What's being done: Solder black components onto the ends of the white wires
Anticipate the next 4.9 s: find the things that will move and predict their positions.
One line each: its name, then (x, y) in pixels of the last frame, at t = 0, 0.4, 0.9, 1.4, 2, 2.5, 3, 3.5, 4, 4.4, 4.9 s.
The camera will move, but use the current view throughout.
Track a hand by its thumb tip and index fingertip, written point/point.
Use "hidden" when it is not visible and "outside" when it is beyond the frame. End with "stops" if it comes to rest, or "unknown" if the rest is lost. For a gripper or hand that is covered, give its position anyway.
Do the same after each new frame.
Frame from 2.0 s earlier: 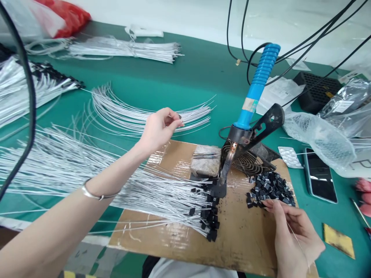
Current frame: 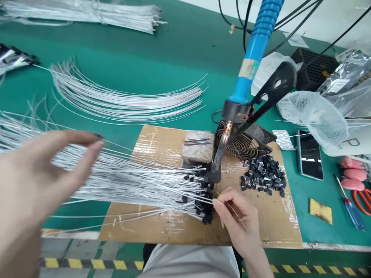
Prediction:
thin silver solder wire: (237, 215) (240, 219) (247, 217) (242, 211) stops
pair of thin white wires: (157, 188) (195, 197) (192, 190) stops
left hand: (104, 153)/(104, 145) (206, 199)/(214, 208) (210, 189)/(207, 203) (206, 189)/(207, 205) (209, 192)/(209, 206) (205, 191)/(208, 203) (203, 188)/(206, 198) (202, 189)/(201, 200) (206, 192)/(202, 201) (206, 190)/(202, 200) (203, 189)/(204, 199)
right hand: (214, 199)/(218, 215) (218, 196)/(216, 212) (231, 187)/(214, 191) (216, 192)/(211, 193) (216, 193)/(212, 197) (217, 190)/(212, 195) (220, 189)/(212, 188) (214, 191)/(210, 192) (216, 191)/(213, 196) stops

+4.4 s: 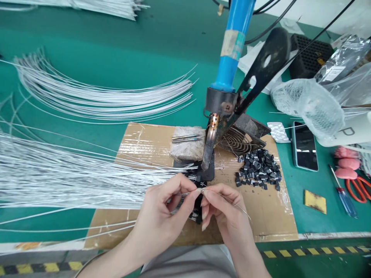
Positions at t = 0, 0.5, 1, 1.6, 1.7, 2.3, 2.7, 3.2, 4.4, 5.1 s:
thin silver solder wire: (239, 208) (238, 211) (256, 214) (263, 216) (260, 214) (239, 210) (237, 212) (235, 214) (230, 206) (230, 207)
pair of thin white wires: (180, 195) (180, 194) (179, 191) (179, 192) (179, 192) (181, 194) (182, 192) (182, 185) (182, 175) (182, 175)
small black component: hidden (239, 184) (239, 184) (236, 186) (232, 187) (205, 188) (207, 190) (205, 181) (202, 171) (202, 172)
left hand: (198, 191)/(194, 201) (194, 189)/(196, 200) (192, 185)/(195, 191) (191, 186)/(193, 194) (190, 187)/(193, 194) (194, 191)/(196, 201) (196, 189)/(199, 199) (195, 183)/(197, 191) (195, 171)/(199, 180) (193, 172)/(198, 180)
right hand: (207, 190)/(203, 197) (207, 191)/(204, 195) (226, 185)/(223, 184) (234, 188)/(236, 187) (232, 188)/(233, 187) (207, 189)/(204, 190) (216, 186)/(205, 185) (225, 191)/(223, 206) (216, 184)/(217, 195) (213, 185)/(215, 194)

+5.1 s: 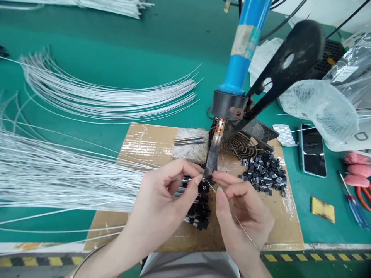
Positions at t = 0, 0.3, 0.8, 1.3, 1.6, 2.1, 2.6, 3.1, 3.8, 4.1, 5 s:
thin silver solder wire: (235, 216) (234, 218) (234, 219) (234, 219) (234, 220) (234, 220) (234, 221) (231, 225) stops

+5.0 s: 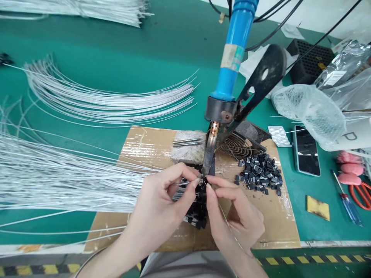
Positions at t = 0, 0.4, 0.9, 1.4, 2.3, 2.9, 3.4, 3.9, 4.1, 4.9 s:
thin silver solder wire: (227, 222) (249, 217) (288, 199) (284, 196) hidden hidden (228, 251) (238, 225) (238, 208) (232, 215)
pair of thin white wires: (183, 184) (174, 191) hidden hidden hidden hidden hidden hidden hidden hidden
small black component: (203, 180) (192, 184) hidden hidden hidden hidden hidden hidden hidden hidden
pair of thin white wires: hidden hidden hidden (135, 121) (179, 207) (189, 208) (178, 209) (181, 195) (179, 192) (179, 196)
left hand: (193, 181)/(198, 189) (179, 188)/(186, 195) (165, 196)/(175, 196) (185, 116)/(184, 113) (170, 204)/(176, 217) (184, 205)/(191, 216) (191, 207)/(180, 227) (197, 192)/(190, 206) (197, 188)/(190, 200) (197, 192)/(192, 205)
right hand: (209, 190)/(210, 198) (230, 188)/(230, 197) (309, 195)/(282, 187) (299, 189)/(274, 185) (212, 242)/(213, 201) (220, 228)/(210, 199) (207, 212)/(207, 233) (223, 191)/(214, 208) (241, 190)/(212, 191) (204, 195)/(200, 198)

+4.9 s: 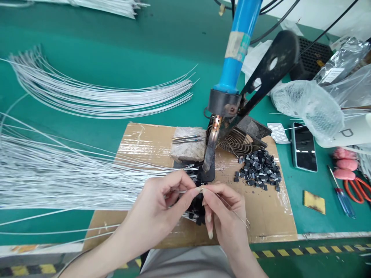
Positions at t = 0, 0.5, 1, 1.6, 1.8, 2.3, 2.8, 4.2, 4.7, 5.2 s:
thin silver solder wire: (233, 210) (239, 212) (242, 213) (243, 214) (243, 214) (240, 214) (242, 212) (255, 222) (263, 216) (242, 211)
small black component: (236, 179) (236, 179) (236, 179) (236, 179) (236, 179) (236, 179) (236, 179) (237, 178) (234, 184) (211, 188)
left hand: (198, 188)/(193, 201) (197, 191)/(193, 207) (195, 189)/(194, 202) (197, 189)/(194, 199) (197, 186)/(192, 196) (195, 188)/(194, 199) (192, 190)/(194, 201) (193, 187)/(195, 193) (192, 187)/(195, 194) (195, 188)/(198, 196)
right hand: (206, 191)/(201, 194) (206, 194)/(201, 198) (207, 190)/(199, 196) (208, 189)/(201, 197) (211, 188)/(201, 186) (206, 192)/(201, 193) (207, 190)/(202, 198) (239, 178)/(237, 178) (235, 180)/(236, 183) (213, 184)/(208, 185)

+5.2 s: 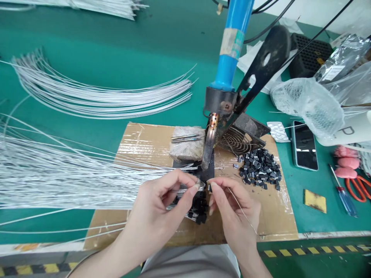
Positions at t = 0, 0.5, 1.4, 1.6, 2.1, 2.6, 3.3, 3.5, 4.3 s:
thin silver solder wire: (241, 209) (239, 211) (233, 210) (231, 208) (232, 208) (232, 207) (231, 209) stops
pair of thin white wires: (180, 191) (182, 190) (182, 180) (181, 177) stops
small black component: (209, 187) (205, 188) (202, 176) stops
left hand: (194, 186)/(197, 195) (196, 187)/(201, 196) (195, 176)/(197, 185) (194, 173)/(197, 182) (196, 169)/(199, 179) (195, 169)/(198, 180) (195, 171)/(198, 181) stops
right hand: (212, 183)/(207, 184) (207, 184)/(204, 185) (217, 188)/(219, 198) (214, 189)/(217, 197) (215, 186)/(217, 195) (215, 187)/(217, 194) stops

